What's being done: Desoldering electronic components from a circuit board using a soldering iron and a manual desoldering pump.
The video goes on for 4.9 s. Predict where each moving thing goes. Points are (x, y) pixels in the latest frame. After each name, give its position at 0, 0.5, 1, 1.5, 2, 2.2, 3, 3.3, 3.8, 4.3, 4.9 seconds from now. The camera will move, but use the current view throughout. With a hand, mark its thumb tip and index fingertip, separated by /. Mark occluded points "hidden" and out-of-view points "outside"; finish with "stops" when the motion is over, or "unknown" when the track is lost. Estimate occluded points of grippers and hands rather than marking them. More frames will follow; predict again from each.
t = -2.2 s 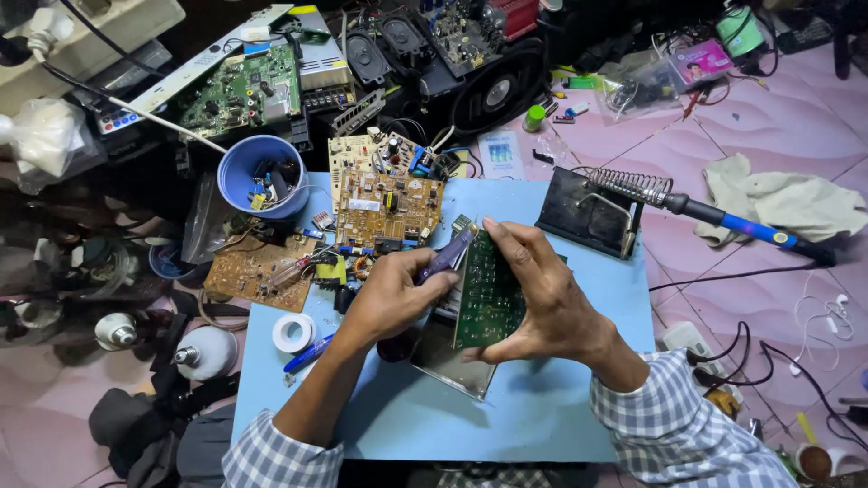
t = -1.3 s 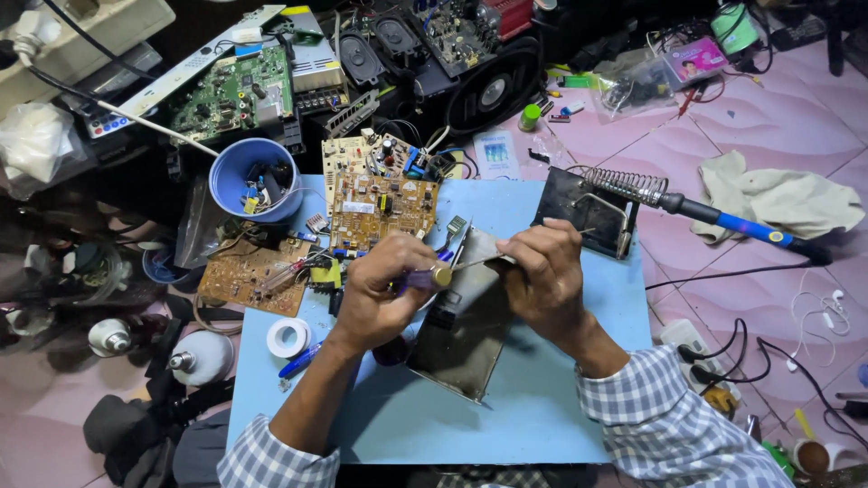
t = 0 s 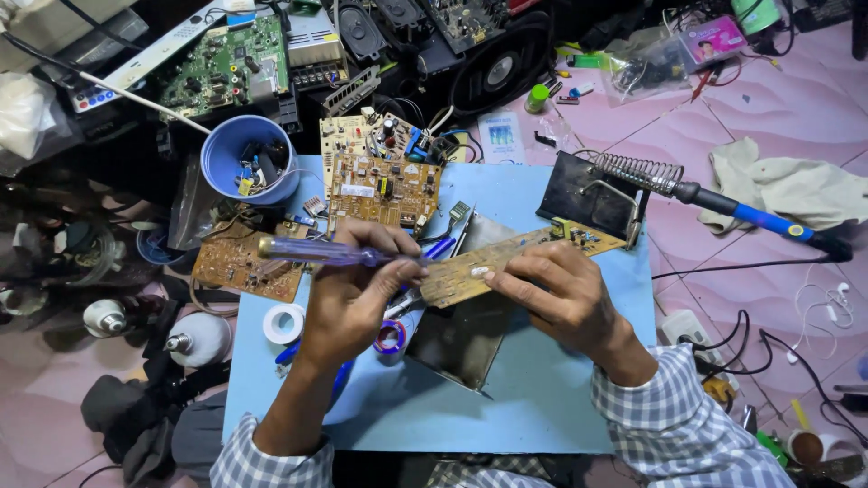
green and tan circuit board: (515, 262) (518, 253) (523, 252) (531, 270) (538, 283) (532, 279) (526, 256) (527, 257) (524, 258) stops
purple-handled screwdriver: (325, 252) (363, 301) (370, 312) (392, 340) (430, 342) (419, 325) (425, 291) (436, 327) (396, 313) (437, 349) (408, 264)
left hand: (412, 259)/(392, 247) (443, 299)/(423, 289) (444, 299)/(428, 294) (462, 325)/(446, 318) (477, 328)/(474, 314) (474, 315)/(460, 307) (464, 287)/(453, 282) (473, 298)/(463, 297) (457, 295)/(446, 293) (471, 307)/(466, 304) (420, 282)/(435, 276)
right hand: (515, 274)/(489, 278) (509, 280)/(490, 281) (510, 278)/(492, 279) (517, 294)/(505, 296) (528, 297)/(520, 294) (519, 289)/(510, 299) (485, 275)/(484, 263) (484, 276)/(488, 269) (490, 292)/(492, 283) stops

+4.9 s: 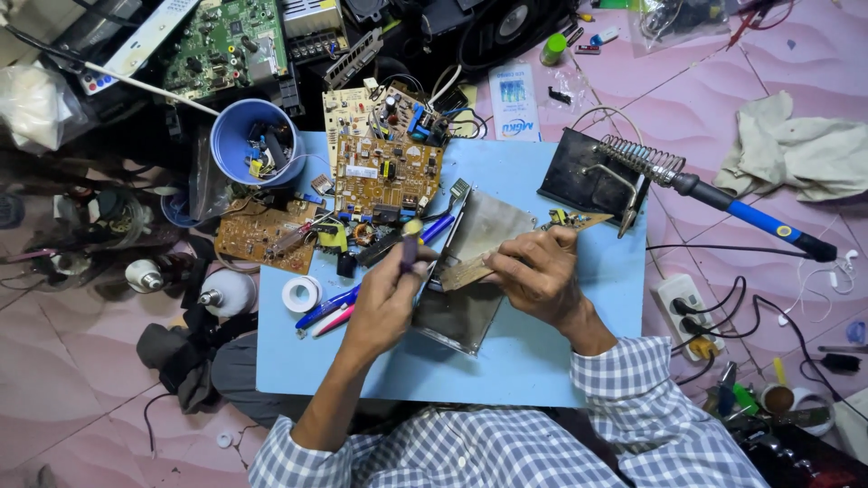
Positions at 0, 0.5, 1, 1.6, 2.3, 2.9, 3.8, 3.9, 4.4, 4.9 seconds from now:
green and tan circuit board: (515, 253) (522, 249) (517, 249) (487, 270) (485, 308) (490, 333) (487, 346) (492, 340) stops
purple-handled screwdriver: (410, 249) (463, 242) (450, 240) (406, 231) (381, 258) (377, 277) (375, 275) (372, 276) (379, 278) (369, 281)
left hand: (420, 268)/(434, 260) (458, 276)/(455, 281) (453, 273)/(449, 281) (416, 260)/(427, 262) (419, 291)/(423, 288) (418, 316)/(431, 314) (417, 320)/(432, 310) (413, 316)/(424, 305) (412, 322)/(430, 312) (409, 318)/(424, 314)
right hand: (485, 276)/(489, 264) (484, 276)/(491, 266) (479, 275)/(484, 265) (454, 328)/(439, 211) (491, 412)/(444, 256) (518, 451)/(444, 277) (498, 475)/(442, 283) (476, 462)/(440, 288) (463, 457)/(441, 304) (465, 460)/(441, 307)

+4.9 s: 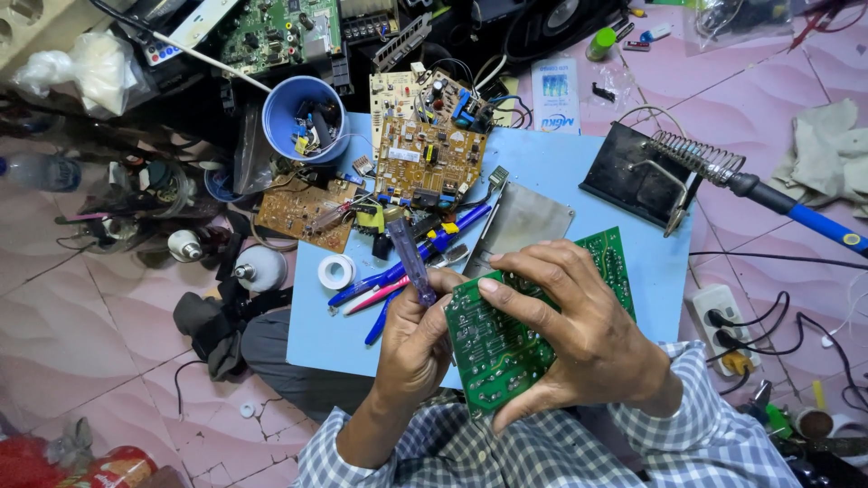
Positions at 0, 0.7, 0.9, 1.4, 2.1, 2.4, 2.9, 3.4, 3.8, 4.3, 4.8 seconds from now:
green and tan circuit board: (537, 323) (513, 346) (520, 339) (509, 340) (530, 316) (506, 272) (502, 267) (516, 269) stops
purple-handled screwdriver: (411, 258) (397, 273) (398, 270) (399, 265) (404, 269) (415, 218) (423, 208) (429, 220) (433, 219) (439, 221) (441, 224)
left hand: (449, 297)/(463, 294) (446, 310)/(455, 300) (448, 309)/(462, 300) (451, 304)/(459, 289) (446, 301)/(461, 295) (443, 245)/(448, 238) (448, 234)/(449, 231) (451, 247)/(452, 240) (453, 249)/(454, 244) (459, 252)/(460, 251) (458, 259)/(462, 256)
right hand: (497, 441)/(485, 286) (563, 456)/(479, 299) (598, 435)/(475, 297) (549, 440)/(476, 290) (487, 428)/(475, 299) (451, 343)/(462, 235) (457, 333)/(465, 231) (482, 331)/(495, 229) (491, 326)/(505, 233) (495, 320)/(509, 228) (482, 328)/(487, 234)

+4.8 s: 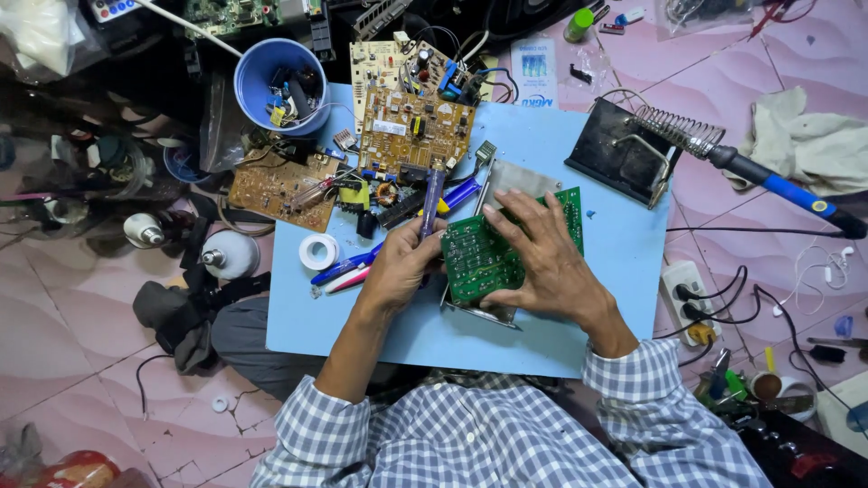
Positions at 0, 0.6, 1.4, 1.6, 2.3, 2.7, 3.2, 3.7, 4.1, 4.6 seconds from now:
green and tan circuit board: (513, 247) (517, 239) (527, 216) (527, 216) (523, 234) (526, 231) (526, 231) (558, 242) (569, 241) (557, 254)
purple-handled screwdriver: (433, 199) (389, 205) (432, 198) stops
blue-handled cutting pliers: hidden hidden (379, 277) (384, 272) (391, 215) (419, 249) (435, 244) (504, 231) (519, 197) (533, 197)
pink and white toothbrush: (350, 279) (350, 279) (350, 279) (410, 253) (361, 281) stops
left hand: (451, 235)/(454, 232) (388, 221)/(383, 207) (390, 297)/(365, 294) (375, 284)/(369, 279) (351, 238)/(374, 240) (383, 236)/(397, 264) (452, 284)/(432, 215) (459, 270)/(474, 225) (477, 234)/(492, 200) (476, 241)/(488, 198)
right hand: (477, 305)/(481, 208) (477, 290)/(478, 197) (479, 266)/(491, 167) (478, 268)/(491, 168) (508, 290)/(510, 176) (507, 288)/(513, 173) (508, 288)/(519, 174) (548, 312)/(561, 205) (577, 310)/(567, 205) (547, 311)/(543, 211)

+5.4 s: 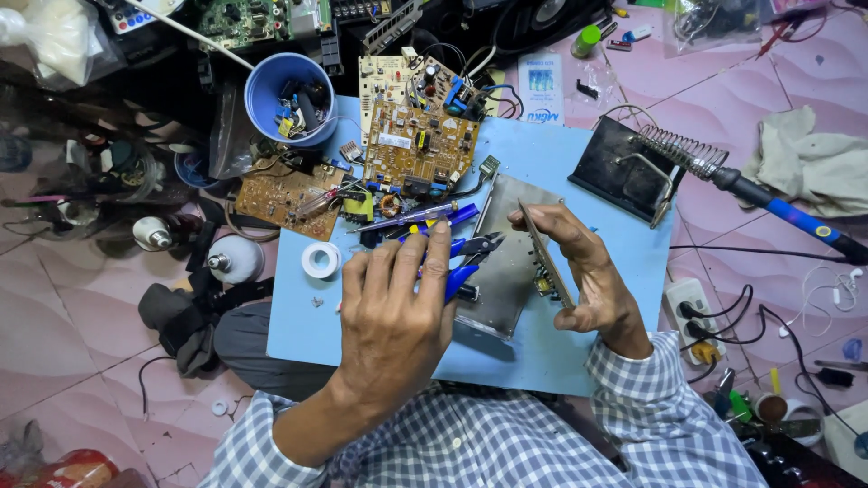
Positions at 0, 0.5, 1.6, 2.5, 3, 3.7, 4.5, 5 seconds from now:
green and tan circuit board: (545, 258) (542, 253) (516, 259) (508, 249) (501, 245) stops
blue-handled cutting pliers: (461, 258) (491, 238) (390, 259) (420, 240) (425, 235) (423, 236) (425, 232) (427, 224)
blue and black soldering iron: (768, 201) (768, 201) (768, 201) (768, 201) (768, 201) (774, 209) (572, 205) (577, 218)
left hand: (457, 290)/(441, 224) (463, 248)/(466, 200) (454, 249)/(455, 211) (418, 232)/(418, 207) (412, 232)/(417, 204) (417, 231)/(415, 204) (421, 232)/(422, 199) (420, 215)/(426, 189)
right hand: (560, 322)/(533, 217) (568, 314)/(525, 213) (497, 320)/(502, 220) (481, 285)/(508, 201) (732, 249)/(702, 266) (830, 227)/(792, 214) (605, 206)/(587, 200) (627, 224)/(585, 210)

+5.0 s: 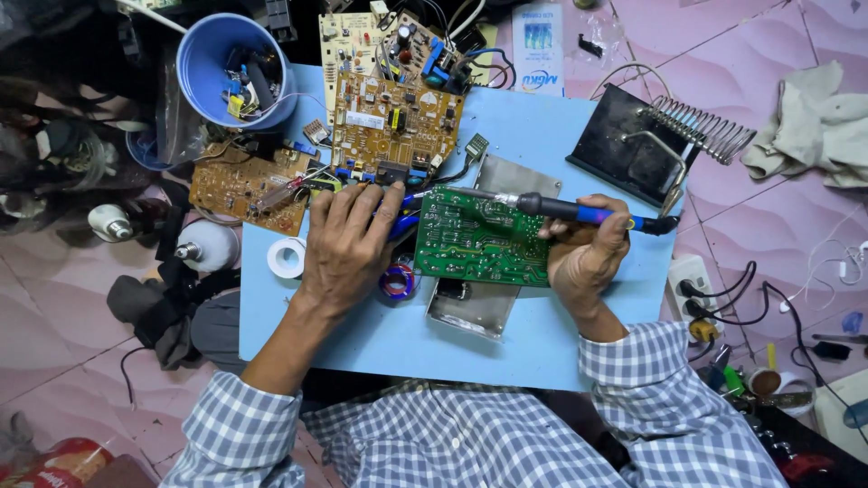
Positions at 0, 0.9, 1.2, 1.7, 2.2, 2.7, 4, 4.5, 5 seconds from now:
blue-handled cutting pliers: (404, 224) (410, 208) stops
left hand: (396, 213)/(401, 184) (394, 190)/(401, 178) (396, 192)/(401, 179) (396, 188)/(401, 178) (398, 186)/(401, 178) (402, 185)/(401, 178) (394, 193)/(401, 184) stops
right hand: (631, 219)/(584, 200) (594, 213)/(577, 212) stops

